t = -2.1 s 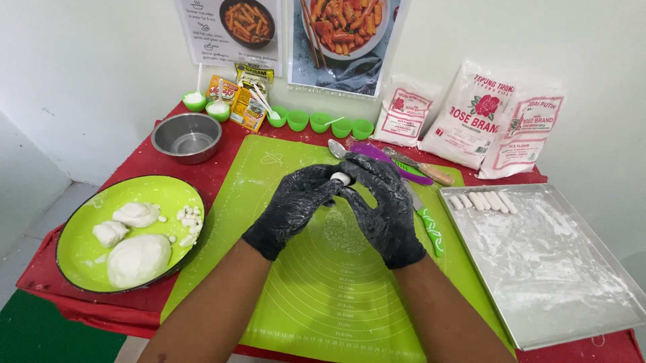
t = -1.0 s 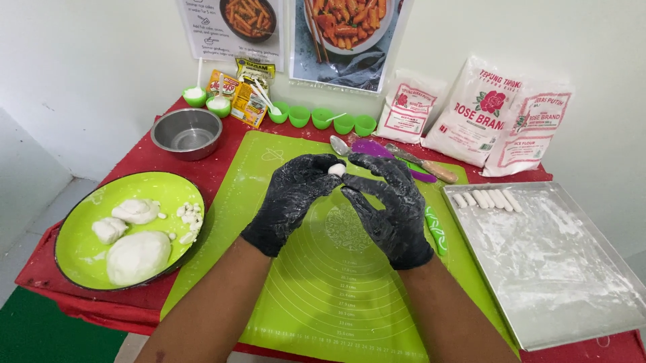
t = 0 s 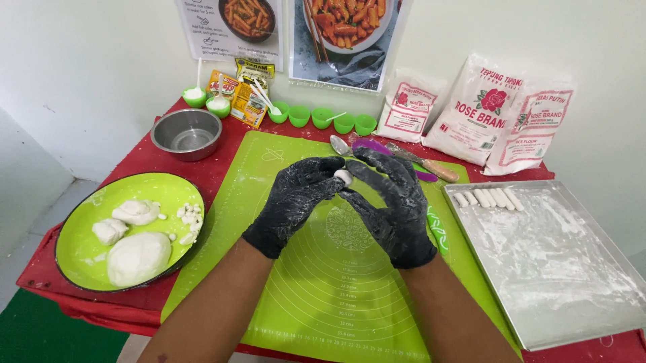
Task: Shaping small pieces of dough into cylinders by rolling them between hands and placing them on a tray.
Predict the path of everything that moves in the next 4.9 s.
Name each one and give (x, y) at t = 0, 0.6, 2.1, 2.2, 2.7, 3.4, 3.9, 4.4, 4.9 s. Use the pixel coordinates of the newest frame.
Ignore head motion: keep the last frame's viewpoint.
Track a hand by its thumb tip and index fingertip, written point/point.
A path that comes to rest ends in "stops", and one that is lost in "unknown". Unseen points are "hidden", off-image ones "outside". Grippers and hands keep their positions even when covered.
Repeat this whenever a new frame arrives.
right hand: (343, 188)/(349, 162) (345, 183)/(348, 160) (346, 183)/(353, 164) (349, 179)/(353, 165) (350, 176)/(351, 166) (348, 182)/(353, 157) (349, 178)/(352, 164) (339, 185)/(344, 158) (351, 179)/(345, 148)

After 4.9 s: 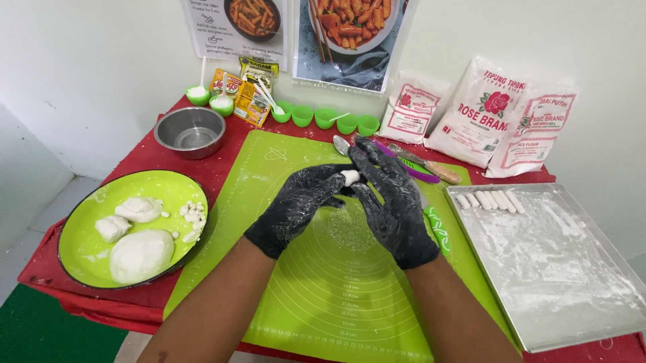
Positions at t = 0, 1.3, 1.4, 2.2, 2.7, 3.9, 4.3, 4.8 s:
small white dough piece: (349, 177) (336, 163) (338, 164) (343, 168) (350, 180) stops
left hand: (345, 175)/(352, 167) (337, 165)/(336, 150) (339, 167)/(336, 151) (342, 173)/(341, 156) (355, 193)/(352, 164) (341, 180)/(344, 165) (348, 187)/(344, 159) (348, 184)/(343, 158)
right hand: (355, 179)/(350, 149) (351, 189)/(345, 158) (350, 189)/(346, 152) (368, 168)/(361, 174) (364, 173)/(365, 163) (353, 180)/(353, 160) (356, 184)/(362, 164) (350, 181)/(355, 165)

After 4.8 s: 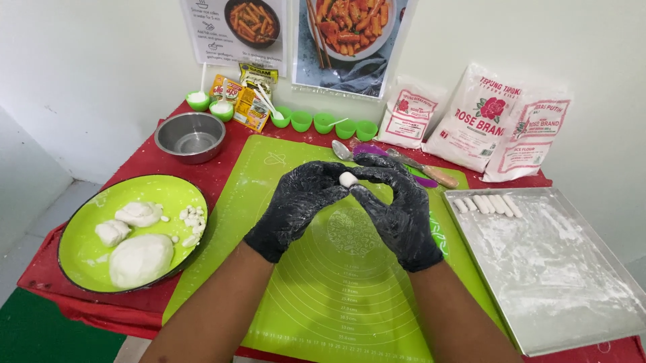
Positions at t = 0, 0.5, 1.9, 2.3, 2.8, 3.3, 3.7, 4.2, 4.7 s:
left hand: (348, 187)/(342, 162) (346, 183)/(348, 172) (347, 186)/(355, 184) (349, 195)/(345, 166) (347, 198)/(347, 173) (333, 180)/(341, 174) (346, 188)/(344, 167) (346, 191)/(345, 171) (349, 197)/(345, 165)
right hand: (349, 184)/(354, 169) (346, 189)/(351, 168) (343, 193)/(342, 169) (336, 196)/(340, 166) (339, 194)/(342, 172) (346, 192)/(346, 164) (354, 187)/(352, 161) (350, 189)/(351, 171) (346, 190)/(346, 169)

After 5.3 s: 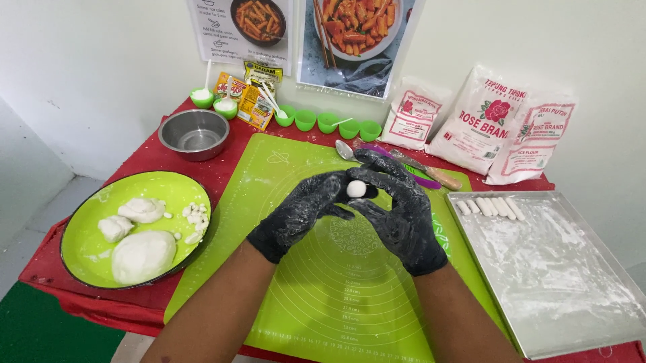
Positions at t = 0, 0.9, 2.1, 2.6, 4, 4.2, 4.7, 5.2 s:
left hand: (343, 185)/(355, 176) (355, 193)/(359, 180) (347, 184)/(353, 177) (352, 187)/(354, 178) (349, 188)/(356, 179) (347, 182)/(353, 175) stops
right hand: (347, 199)/(353, 169) (364, 181)/(358, 174) (354, 187)/(352, 163) (358, 182)/(353, 165) (364, 182)/(351, 159) (355, 187)/(354, 154) (359, 186)/(345, 162) (352, 191)/(351, 166)

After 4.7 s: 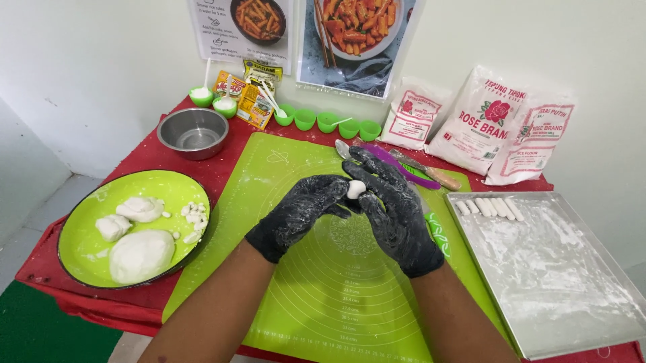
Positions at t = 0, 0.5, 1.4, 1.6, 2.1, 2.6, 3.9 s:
left hand: (348, 184)/(355, 185) (345, 183)/(353, 183) (349, 181)/(353, 176) (352, 183)/(356, 172) (355, 187)/(360, 166) (341, 182)/(352, 181) (349, 180)/(363, 176)
right hand: (360, 186)/(346, 162) (353, 192)/(352, 166) (352, 191)/(357, 166) (347, 192)/(355, 168) (346, 197)/(356, 171) (347, 197)/(357, 168) (350, 198)/(351, 179)

